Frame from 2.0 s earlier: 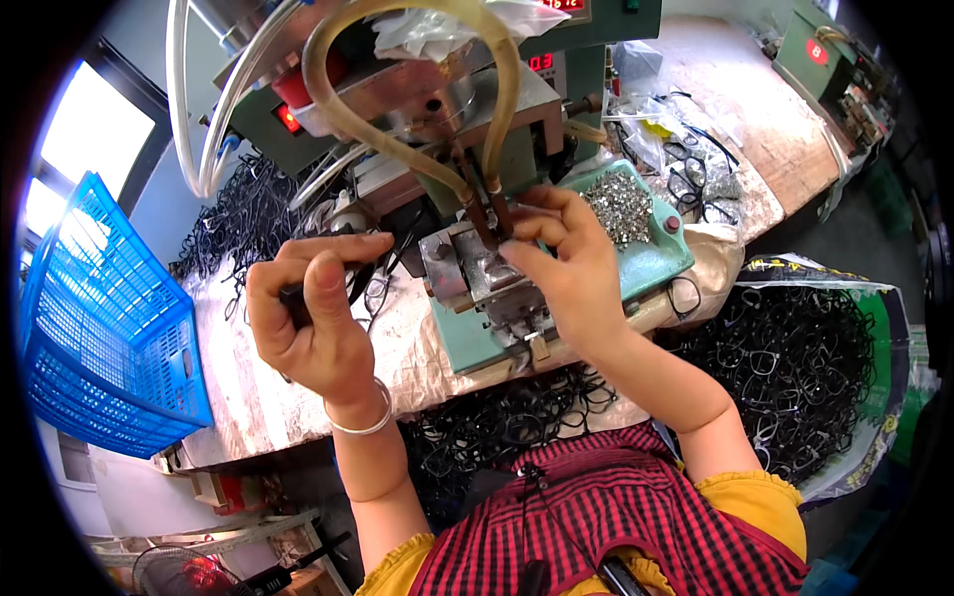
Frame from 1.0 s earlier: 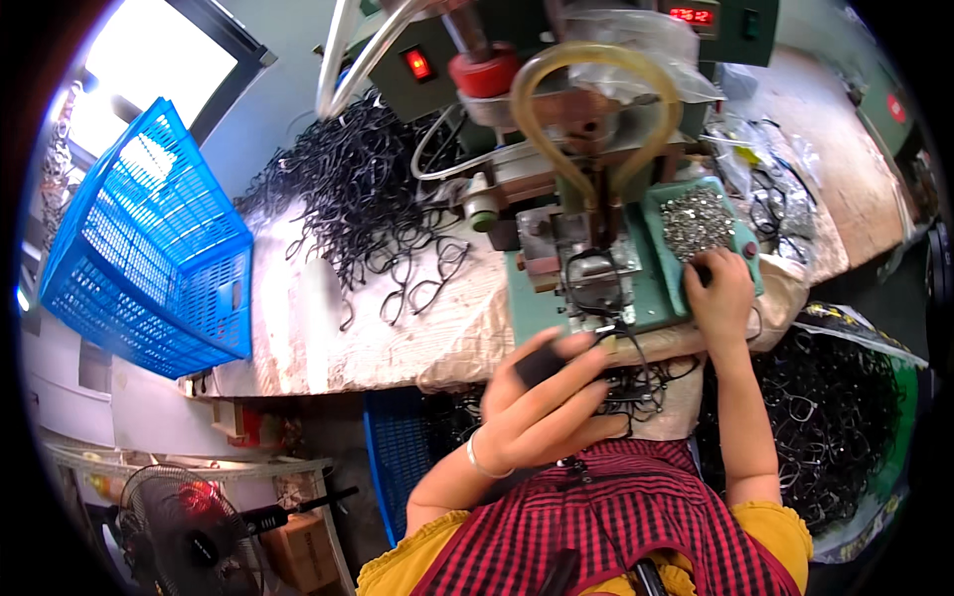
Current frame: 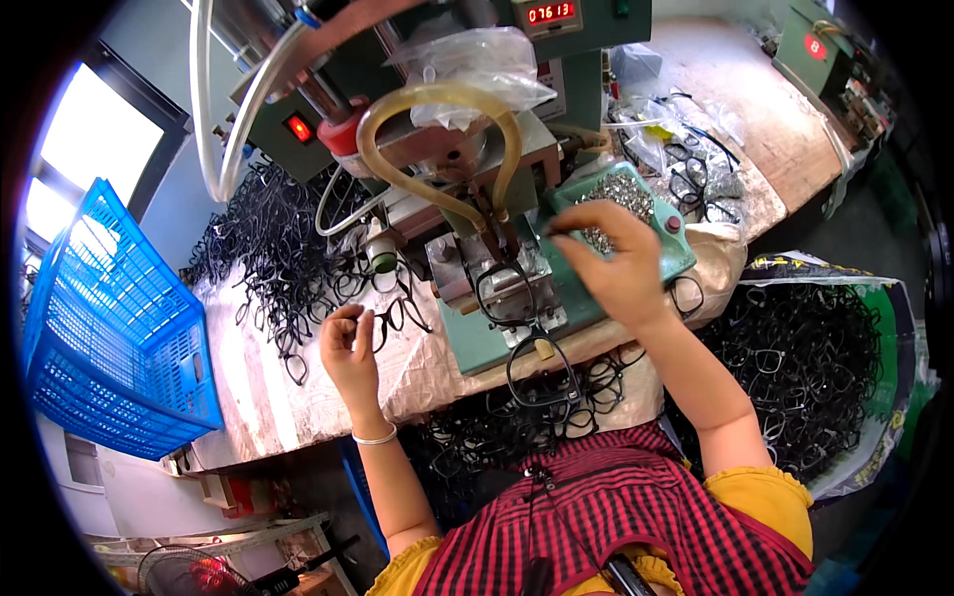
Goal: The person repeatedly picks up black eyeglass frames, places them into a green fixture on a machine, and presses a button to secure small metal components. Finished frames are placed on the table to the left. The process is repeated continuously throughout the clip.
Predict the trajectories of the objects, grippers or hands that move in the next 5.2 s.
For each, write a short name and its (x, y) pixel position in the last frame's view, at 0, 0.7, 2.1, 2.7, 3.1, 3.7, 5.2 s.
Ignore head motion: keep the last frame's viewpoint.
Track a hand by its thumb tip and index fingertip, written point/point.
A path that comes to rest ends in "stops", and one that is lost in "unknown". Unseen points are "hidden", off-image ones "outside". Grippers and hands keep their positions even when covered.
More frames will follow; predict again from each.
black eyeglass frame: (382, 316) (527, 329) (527, 332) (527, 332) (527, 332) hidden hidden
black eyeglass frame: hidden hidden (349, 286) (354, 317) (370, 323) (532, 332) (528, 334)
left hand: (369, 318)/(360, 338) (568, 389)/(549, 396) (372, 294)/(372, 300) (335, 309)/(348, 311) (397, 305)/(394, 291) (539, 342)/(538, 328) (377, 310)/(382, 303)
right hand: (565, 246)/(565, 224) (544, 252)/(543, 198) (677, 260)/(679, 251) (530, 249)/(540, 204) (514, 284)/(532, 215) (641, 251)/(642, 246) (528, 252)/(536, 208)

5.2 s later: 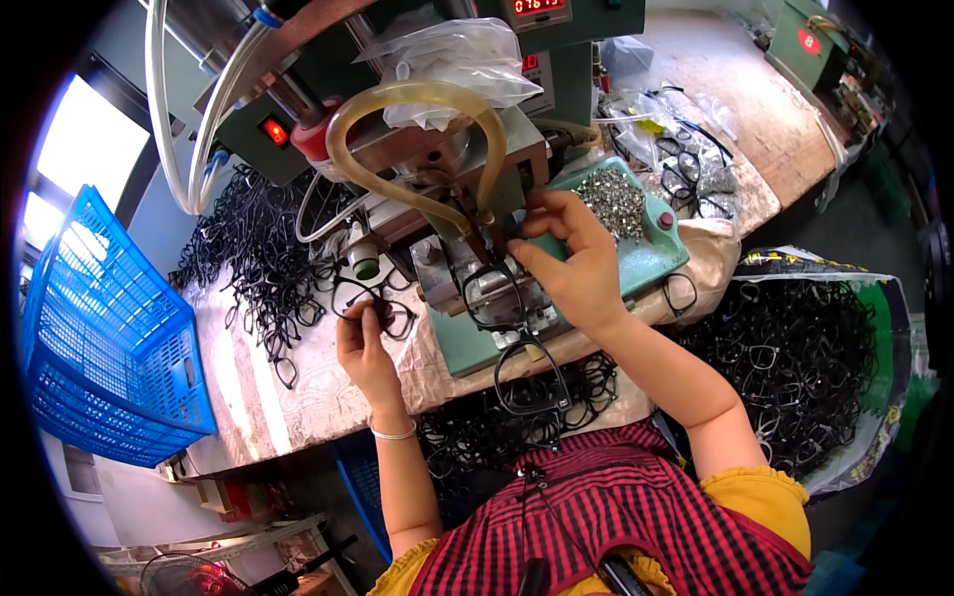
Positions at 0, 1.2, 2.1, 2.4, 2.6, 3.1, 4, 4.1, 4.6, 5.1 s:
black eyeglass frame: (373, 305) (517, 334) (517, 334) (517, 334) (517, 334) hidden hidden hidden hidden hidden
black eyeglass frame: hidden (371, 291) (348, 286) (360, 305) (342, 342) (520, 330) (516, 338) stops
black eyeglass frame: hidden (378, 322) (378, 322) (378, 322) (378, 322) (378, 322) (279, 336) (266, 356) (312, 296) hidden
left hand: (364, 313)/(368, 306) (435, 387)/(419, 376) (349, 290)/(353, 283) (360, 310)/(361, 299) (342, 347)/(340, 328) (527, 345)/(531, 328) (285, 347)/(283, 342) (253, 347)/(253, 349) (317, 299)/(316, 298) (331, 358)/(336, 337)
right hand: (516, 252)/(523, 206) (624, 246)/(629, 241) (557, 251)/(556, 221) (514, 251)/(527, 202) (504, 252)/(517, 199) (639, 219)/(641, 194) (634, 248)/(633, 238) (628, 248)/(633, 240) (617, 243)/(625, 239) (510, 251)/(507, 227)

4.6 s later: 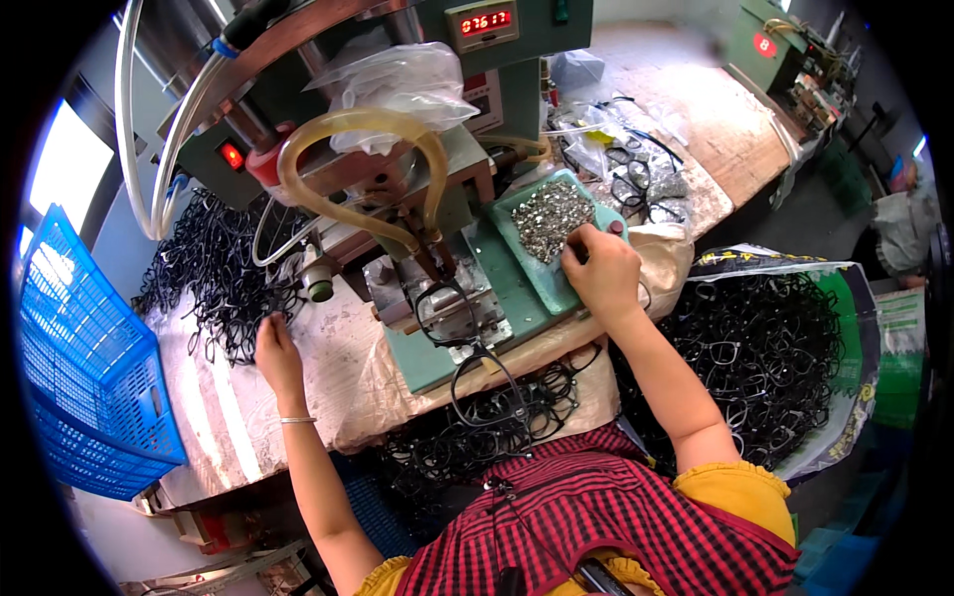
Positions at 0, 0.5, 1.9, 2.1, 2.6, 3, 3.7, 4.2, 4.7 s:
black eyeglass frame: (271, 320) hidden (476, 348) (476, 348) (476, 348) (476, 348) hidden hidden hidden
black eyeglass frame: hidden hidden (245, 385) (245, 385) (295, 373) (283, 365) (286, 322) (279, 386) (312, 331)
left hand: (276, 324)/(275, 322) (293, 381)/(296, 360) (438, 395)/(419, 376) (328, 396)/(308, 387) (326, 381)/(317, 376) (251, 345)/(274, 354) (294, 319)/(295, 306) (257, 428)/(261, 382) (296, 349)/(303, 337)
right hand: (569, 253)/(577, 248) (463, 267)/(459, 243) (569, 239)/(573, 233) (579, 234)/(578, 223) (601, 248)/(597, 237) (483, 249)/(479, 232) (445, 277)/(456, 213) (448, 281)/(470, 216) (466, 256)/(468, 245)

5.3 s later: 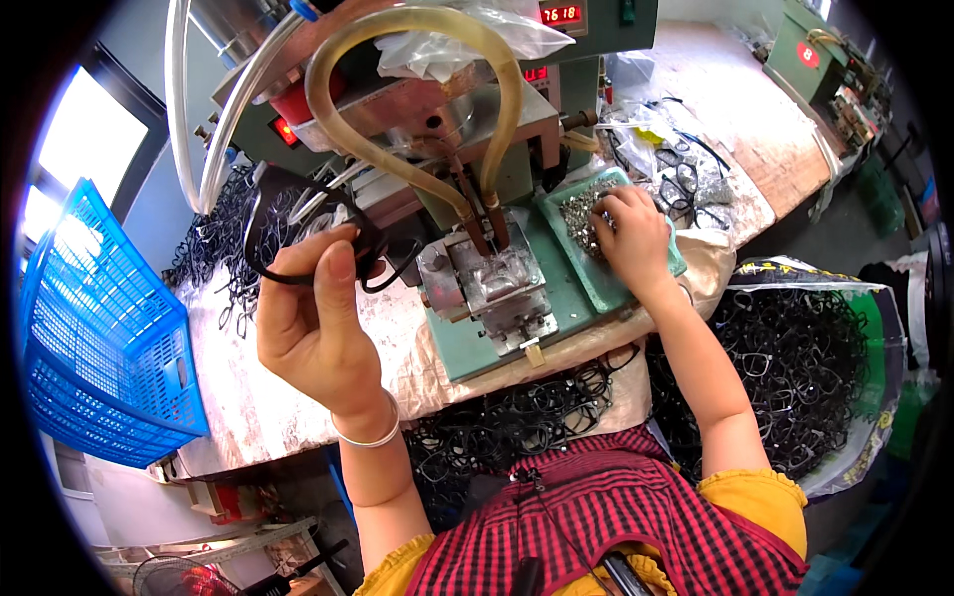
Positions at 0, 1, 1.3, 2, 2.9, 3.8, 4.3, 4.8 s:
black eyeglass frame: (331, 235) (317, 289) (365, 323) hidden hidden (540, 470) (308, 363) (339, 347)
left hand: (322, 250)/(330, 238) (321, 285)/(316, 269) (366, 326)/(364, 309) (478, 347)/(455, 328) (361, 328)/(359, 333) (537, 468)/(558, 451) (319, 365)/(317, 346) (345, 351)/(343, 337)
right hand: (596, 223)/(604, 215) (503, 263)/(519, 211) (519, 285)/(520, 217) (493, 262)/(470, 245) (451, 248)/(434, 243) (616, 227)/(620, 219) (593, 218)/(599, 209) (610, 228)/(608, 214)

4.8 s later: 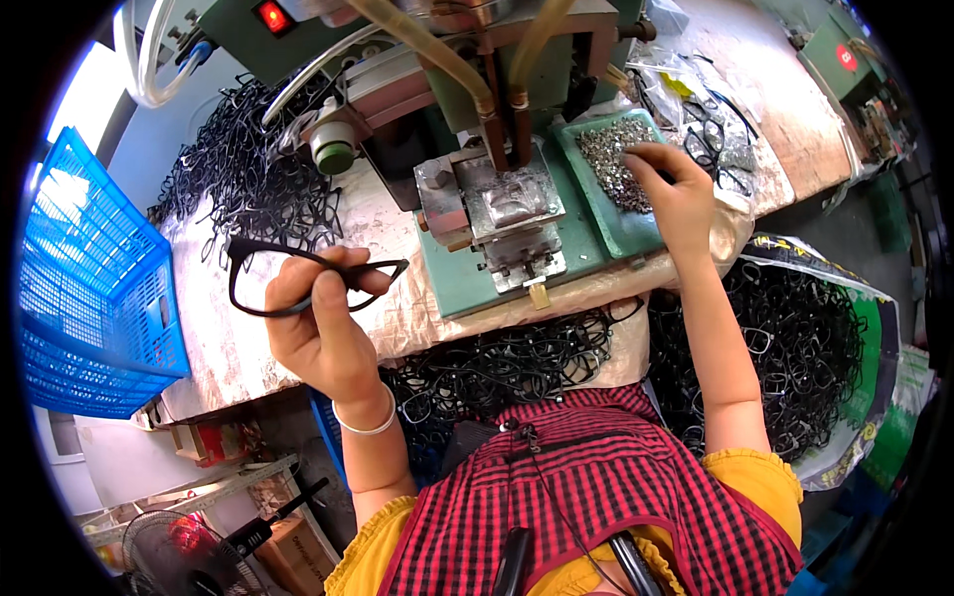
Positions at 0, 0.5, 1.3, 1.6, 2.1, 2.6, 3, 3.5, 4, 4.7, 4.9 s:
black eyeglass frame: (316, 274) (282, 183) (534, 280) (534, 277) (534, 277) (534, 277) (534, 277) hidden hidden hidden hidden
black eyeglass frame: hidden hidden hidden hidden hidden (311, 249) (309, 234) (242, 261) (280, 174) (298, 169) (517, 296)
left hand: (323, 279)/(322, 262) (303, 185)/(299, 151) (532, 293)/(555, 272) (482, 337)/(471, 316) (286, 249)/(281, 245) (313, 240)/(314, 244) (294, 209)/(308, 228) (207, 273)/(203, 233) (291, 176)/(296, 155) (321, 170)/(322, 152) (519, 298)/(531, 284)
right hand: (632, 168)/(631, 153) (513, 185)/(538, 130) (620, 139)/(625, 113) (631, 166)/(633, 159) (626, 155)/(630, 145) (650, 195)/(653, 181) (533, 176)/(559, 111) (536, 179)/(536, 147) (524, 182)/(544, 121) (529, 186)/(548, 118) (572, 210)/(566, 126)

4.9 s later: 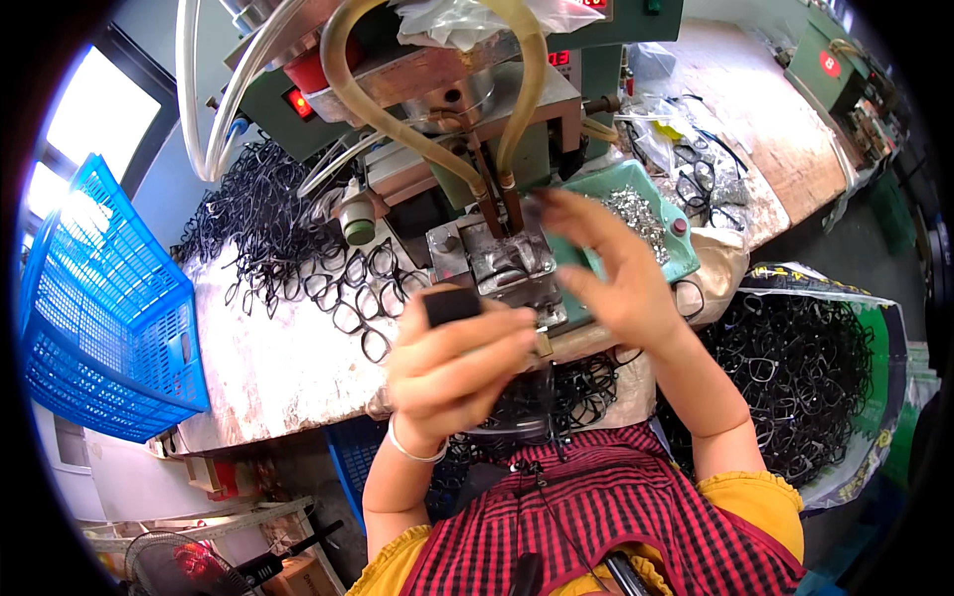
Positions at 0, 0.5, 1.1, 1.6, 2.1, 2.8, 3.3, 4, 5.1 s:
black eyeglass frame: (514, 346) (529, 327) hidden hidden hidden hidden hidden hidden hidden
black eyeglass frame: hidden hidden (354, 347) (336, 250) (338, 235) (537, 328) (535, 331) (535, 331) hidden
black eyeglass frame: hidden hidden hidden hidden hidden (359, 331) (359, 331) (326, 320) (532, 331)
left hand: (517, 348)/(525, 336) (536, 342)/(541, 321) (377, 329)/(376, 312) (340, 262)/(340, 237) (358, 245)/(357, 229) (517, 351)/(549, 326) (614, 567)/(650, 556) (339, 323)/(327, 306) (532, 348)/(550, 327)
right hand: (567, 267)/(559, 191) (616, 226)/(621, 217) (633, 241)/(636, 230) (518, 246)/(533, 204) (521, 242)/(539, 194) (643, 251)/(652, 243) (641, 225)/(638, 215) (622, 267)/(621, 252) (661, 248)/(668, 220)

